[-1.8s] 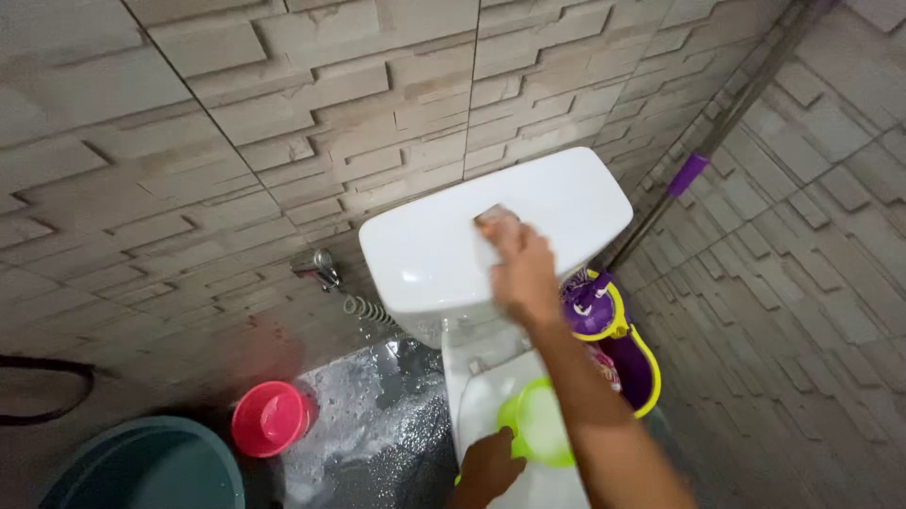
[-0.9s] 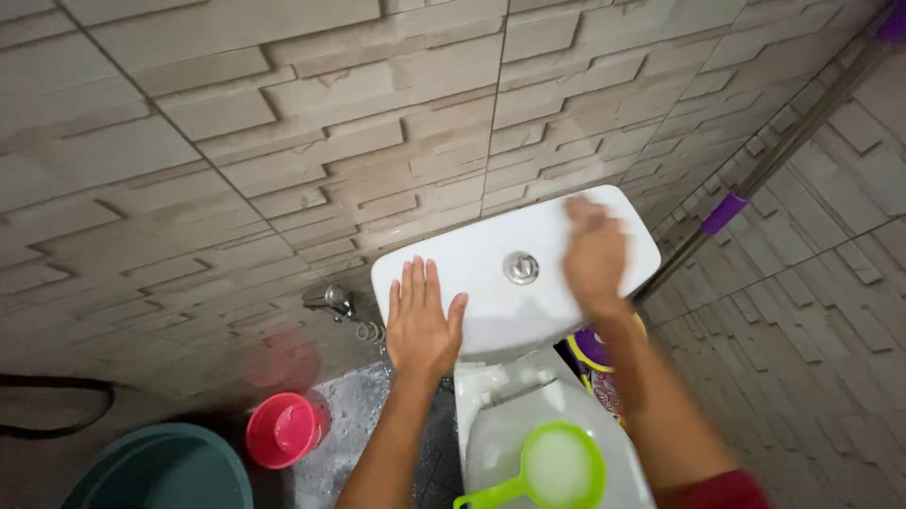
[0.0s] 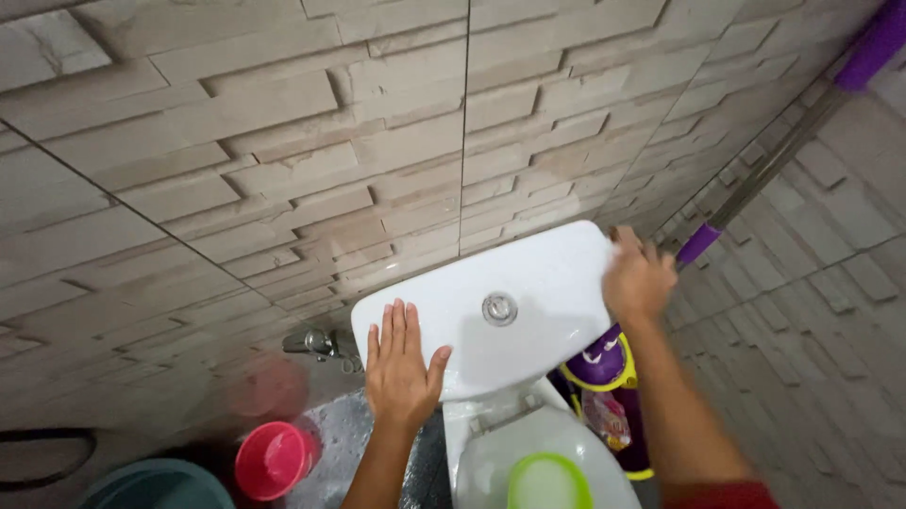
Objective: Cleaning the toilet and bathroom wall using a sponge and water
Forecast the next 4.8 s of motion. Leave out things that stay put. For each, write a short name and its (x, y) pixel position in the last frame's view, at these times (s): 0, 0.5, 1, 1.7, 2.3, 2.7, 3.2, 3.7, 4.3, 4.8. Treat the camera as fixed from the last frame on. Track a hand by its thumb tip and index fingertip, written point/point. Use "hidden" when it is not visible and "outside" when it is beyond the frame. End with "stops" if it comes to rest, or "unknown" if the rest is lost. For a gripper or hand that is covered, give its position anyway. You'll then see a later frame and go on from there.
soapy sponge: (617, 238) (586, 238) (504, 244) (474, 339) (630, 231) (572, 260) (632, 260) (580, 324) (532, 382) (470, 392)
left hand: (444, 347)/(409, 305) (442, 352)/(403, 305) (382, 353)/(373, 295) (443, 317)/(444, 280) (478, 319)/(446, 274) (488, 320)/(458, 279) (489, 315)/(463, 274) (475, 334)/(475, 288) (466, 350)/(482, 302) (461, 355)/(478, 310)
right hand: (624, 252)/(620, 230) (583, 261)/(590, 231) (501, 264)/(500, 243) (464, 384)/(473, 341) (625, 250)/(633, 222) (575, 278)/(574, 253) (636, 274)/(637, 254) (625, 325)/(660, 314) (526, 370)/(548, 376) (474, 380)/(492, 387)

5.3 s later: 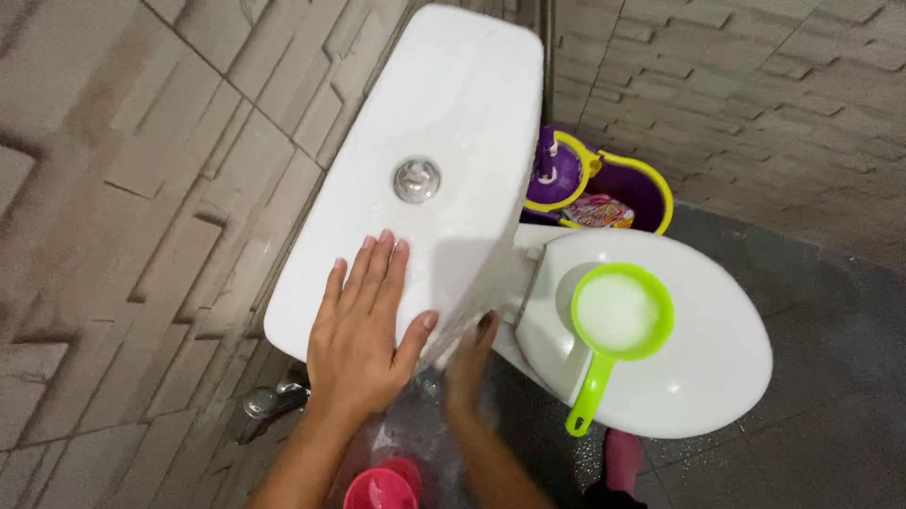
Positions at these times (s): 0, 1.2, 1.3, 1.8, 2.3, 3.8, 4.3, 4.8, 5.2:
soapy sponge: (483, 327) (543, 174) (538, 206) (566, 142) (456, 213) (257, 385) (313, 401) (345, 344) (377, 253)
left hand: (429, 314)/(403, 244) (454, 297)/(419, 217) (456, 287)/(418, 210) (461, 284)/(408, 204) (361, 280)/(307, 258) unknown
right hand: (474, 329)/(496, 313) (546, 170)/(559, 158) (539, 205)/(549, 197) (556, 163)/(572, 124) (484, 228)/(442, 225) (290, 422)/(268, 408) (324, 421)/(310, 405) (331, 338)/(361, 319) (402, 280)/(351, 280)

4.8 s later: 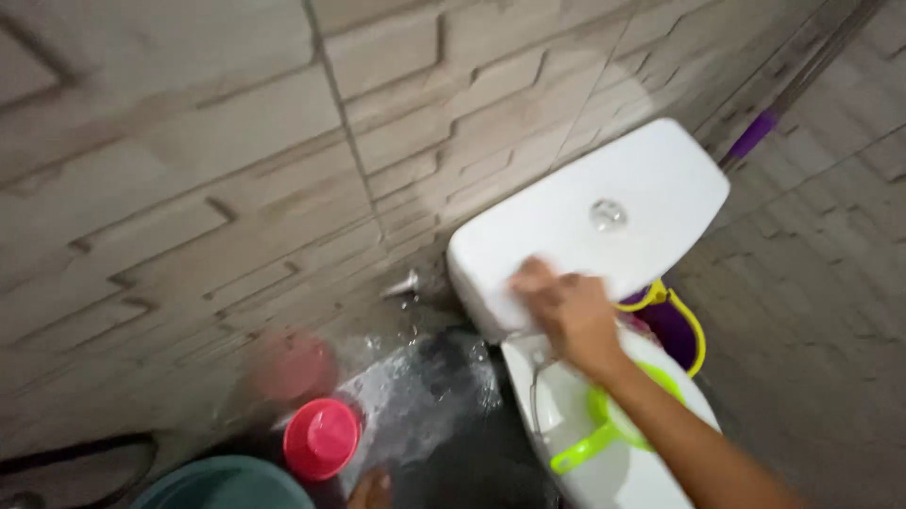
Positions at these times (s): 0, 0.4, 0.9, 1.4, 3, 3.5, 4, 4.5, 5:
soapy sponge: (529, 277) (606, 239) (632, 212) (654, 174) (534, 358) (552, 335) (725, 160) (700, 151) (699, 179)
left hand: (389, 477)/(383, 455) (562, 256)/(523, 230) (596, 238)/(548, 221) (574, 254)/(532, 231) unknown
right hand: (534, 267)/(542, 270) (605, 262)/(587, 243) (644, 228)/(632, 225) (656, 187)/(651, 168) (552, 364)/(528, 363) (581, 347)/(557, 342) (723, 170)/(714, 160) (705, 161)/(696, 142) (703, 171)/(695, 160)

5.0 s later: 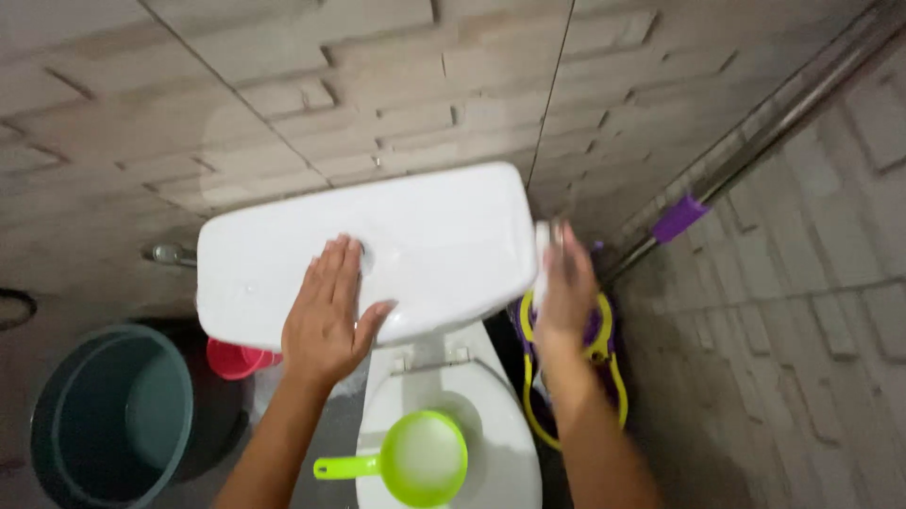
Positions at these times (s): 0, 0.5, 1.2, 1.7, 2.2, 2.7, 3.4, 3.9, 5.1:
soapy sponge: (546, 252) (476, 337) (472, 332) (453, 211) (459, 168) (423, 167) (275, 376) (443, 430) (354, 353)
left hand: (389, 303)/(355, 245) (371, 308)/(331, 246) (303, 317)/(300, 253) (287, 306)/(280, 246) (282, 315)/(267, 247) (282, 308)/(255, 245) (259, 412)/(252, 358) (356, 481)/(380, 447) unknown
right hand: (547, 244)/(561, 225) (499, 299)/(521, 298) (460, 335)/(487, 326) (434, 214)/(469, 196) (434, 186)/(437, 182) (402, 182)/(418, 191) (271, 383)/(267, 360) (441, 436)/(446, 432) (353, 363)/(344, 355)

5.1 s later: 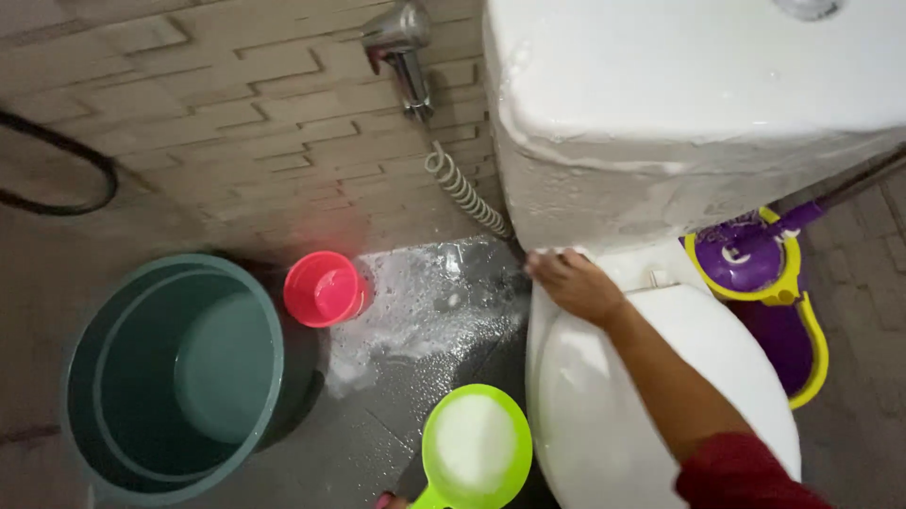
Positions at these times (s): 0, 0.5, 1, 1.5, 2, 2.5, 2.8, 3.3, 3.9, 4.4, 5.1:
soapy sponge: (549, 259) (601, 252) (666, 226) (703, 224) (657, 252) (697, 235) (682, 198) (751, 205) (712, 230) (881, 159) outside
green water dipper: hidden (600, 421) (796, 383) stops
right hand: (548, 271)/(534, 261) (609, 264)/(589, 243) (703, 226)/(719, 228) (702, 229)/(734, 237) (645, 251)/(666, 264) (695, 236)/(716, 246) (686, 203)/(735, 214) (744, 209)/(798, 220) (711, 235)/(756, 231) (871, 156)/outside outside

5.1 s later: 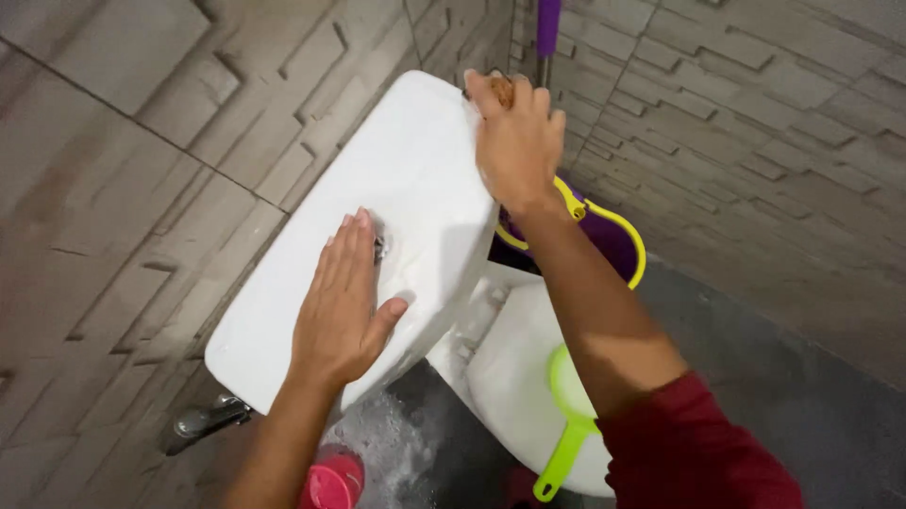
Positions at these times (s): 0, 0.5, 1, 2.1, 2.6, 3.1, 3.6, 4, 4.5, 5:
soapy sponge: (497, 92) (444, 81) (369, 192) (653, 380) (655, 373) (636, 413) (509, 372) (611, 445) (730, 446) (515, 314)
green water dipper: (573, 389) (573, 389) (573, 389) (522, 427) (448, 460) (445, 474) (443, 475) (462, 469) (488, 482) (425, 493)
white toilet lid: (552, 389) (552, 389) (552, 389) (552, 389) (552, 389) (552, 389) (552, 389) (552, 389) (552, 389) (524, 366)
left hand: (410, 301)/(368, 224) (351, 336)/(292, 289) (378, 340)/(306, 292) (501, 471)/(495, 472) outside/(429, 504) outside outside/(423, 490) (425, 478)/(419, 471) outside outside
right hand: (476, 118)/(464, 98) (430, 113)/(434, 98) (378, 202)/(379, 180) (671, 378)/(647, 364) (658, 380)/(666, 366) (629, 405)/(630, 426) (513, 378)/(509, 369) (601, 444)/(603, 436) (718, 426)/(736, 422) (485, 338)/(550, 266)

